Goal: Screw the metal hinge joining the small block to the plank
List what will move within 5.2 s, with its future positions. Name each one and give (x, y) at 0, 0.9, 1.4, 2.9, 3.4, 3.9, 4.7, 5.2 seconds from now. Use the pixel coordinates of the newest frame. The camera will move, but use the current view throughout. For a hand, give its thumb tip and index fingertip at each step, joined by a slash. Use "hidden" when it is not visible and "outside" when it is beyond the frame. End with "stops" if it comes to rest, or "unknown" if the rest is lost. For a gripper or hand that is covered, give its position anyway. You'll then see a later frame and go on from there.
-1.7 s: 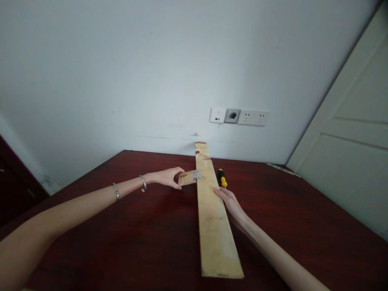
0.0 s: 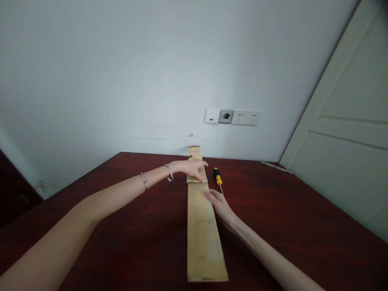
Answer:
long wooden plank: (201, 206) (202, 208) (203, 207) (206, 206) (204, 206) (205, 206) (207, 199) (209, 197)
small hinged wooden block: hidden (196, 178) (196, 179) hidden (199, 178) (199, 178) (188, 170) (189, 175)
right hand: (204, 190)/(201, 194) (204, 190)/(201, 195) (205, 190)/(203, 194) (208, 190)/(205, 195) (207, 190)/(204, 194) (208, 190)/(205, 194) (212, 186)/(209, 191) (214, 186)/(210, 189)

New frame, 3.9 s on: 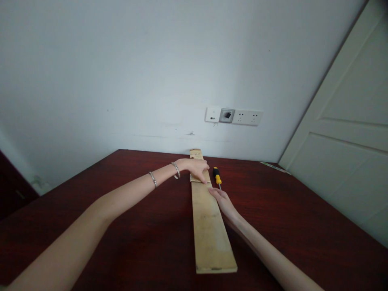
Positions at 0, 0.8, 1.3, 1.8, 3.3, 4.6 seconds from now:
long wooden plank: (205, 204) (208, 197) stops
small hinged wooden block: (199, 176) (188, 168) (189, 173) (188, 172) (189, 174) (187, 178)
left hand: (206, 184)/(207, 174) (186, 170)/(192, 157) (182, 180)/(189, 170) (182, 179)/(187, 168) (185, 172)/(189, 167) (196, 171)/(194, 170)
right hand: (208, 188)/(205, 193) (212, 184)/(209, 189) (214, 184)/(211, 187) (215, 186)/(211, 189) stops

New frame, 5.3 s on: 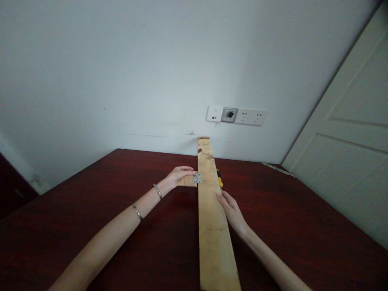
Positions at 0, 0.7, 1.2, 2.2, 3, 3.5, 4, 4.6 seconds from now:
long wooden plank: (210, 203) (210, 202) (210, 203) (210, 204) (224, 198) (228, 204) (235, 202) (266, 203)
small hinged wooden block: (187, 180) (188, 181) (185, 182) (185, 183) (198, 178) (203, 184) (207, 183) (233, 183)
left hand: (197, 174)/(194, 170) (197, 175)/(193, 171) (189, 177)/(192, 173) (192, 176)/(193, 175) (191, 159)/(192, 164) (215, 156)/(213, 159) (215, 153)/(214, 156) (239, 152)/(238, 155)
right hand: (217, 193)/(213, 194) (217, 194)/(213, 194) (216, 193)/(212, 195) (216, 194)/(212, 197) (230, 188)/(224, 192) (238, 194)/(230, 197) (233, 208)/(247, 192) (268, 218)/(279, 201)

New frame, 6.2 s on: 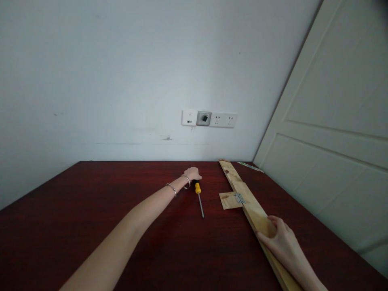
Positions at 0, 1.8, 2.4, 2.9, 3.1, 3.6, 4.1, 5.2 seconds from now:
black and yellow screwdriver: (198, 191) (224, 176) stops
left hand: (200, 179)/(196, 179) (225, 167)/(222, 166) (221, 166)/(217, 167) (175, 164)/(178, 163) (155, 167)/(159, 165) (137, 178)/(138, 176) (143, 179)/(140, 177) (143, 180)/(140, 178)
right hand: (259, 229)/(267, 219) (260, 230)/(266, 221) (259, 228)/(265, 216) (239, 197)/(242, 181) (202, 186)/(204, 171) (180, 189)/(186, 179) (184, 188)/(188, 182) (187, 190)/(187, 184)

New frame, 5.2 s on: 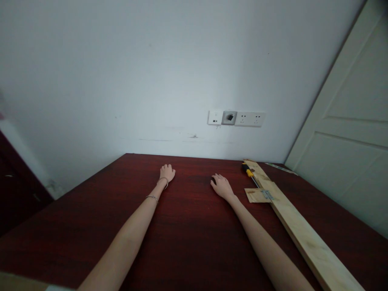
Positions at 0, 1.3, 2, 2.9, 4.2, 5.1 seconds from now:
long wooden plank: (284, 209) (284, 209) (293, 213) (217, 209) stops
small hinged wooden block: (256, 196) (256, 196) (261, 190) (196, 188) stops
left hand: (173, 170)/(171, 168) (266, 209)/(258, 188) (265, 202)/(261, 182) (196, 199)/(199, 184) stops
right hand: (212, 181)/(212, 177) (296, 241)/(313, 226) (301, 240)/(318, 229) (219, 235)/(233, 220) (211, 227)/(229, 214) (245, 168)/(248, 166)

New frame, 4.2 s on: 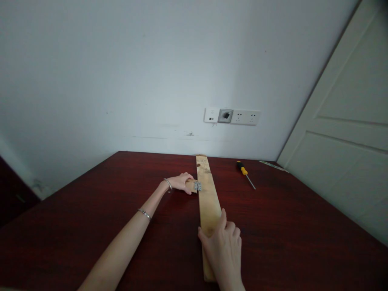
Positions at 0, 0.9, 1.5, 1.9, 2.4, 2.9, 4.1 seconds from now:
black and yellow screwdriver: (244, 171) (244, 171) (243, 171) (244, 161) (228, 149) (217, 152) (206, 158)
left hand: (190, 195)/(193, 182) (191, 196)/(194, 182) (190, 196)/(193, 182) (190, 197)/(193, 182) (188, 196)/(191, 185) (189, 190)/(189, 186) (188, 183)/(183, 185)
right hand: (207, 226)/(224, 211) (240, 166)/(242, 164) (239, 169)/(242, 167) (240, 158)/(243, 158) (226, 143)/(227, 140) (216, 146)/(217, 143) (205, 156)/(205, 149)

